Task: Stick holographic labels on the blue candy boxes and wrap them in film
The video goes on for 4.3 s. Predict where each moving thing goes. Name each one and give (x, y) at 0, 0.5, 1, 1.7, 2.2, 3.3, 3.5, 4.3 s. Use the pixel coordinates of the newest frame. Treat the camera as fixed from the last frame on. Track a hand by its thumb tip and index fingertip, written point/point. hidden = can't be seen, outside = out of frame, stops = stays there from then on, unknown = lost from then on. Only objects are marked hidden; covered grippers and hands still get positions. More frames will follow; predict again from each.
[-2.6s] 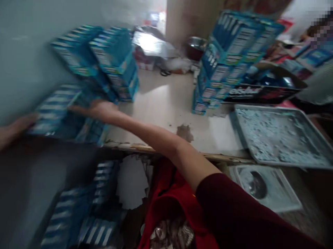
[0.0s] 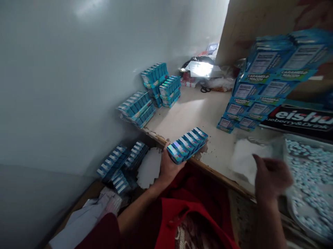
blue candy display box: (187, 145) (189, 152) (188, 153) (186, 155) (186, 155) (191, 159) (190, 158) (188, 159)
clear plastic film sleeve: (249, 158) (222, 139) (193, 119) (190, 125) (192, 130) (208, 130) (203, 125) (202, 123)
left hand: (187, 161)/(171, 142) (181, 159)/(183, 154) unknown
right hand: (254, 152)/(256, 160) (216, 129)/(218, 131) (193, 130)/(193, 130) (196, 135)/(197, 137) (203, 146)/(200, 146) (205, 161)/(202, 156) (203, 160)/(199, 155) (204, 154)/(202, 153)

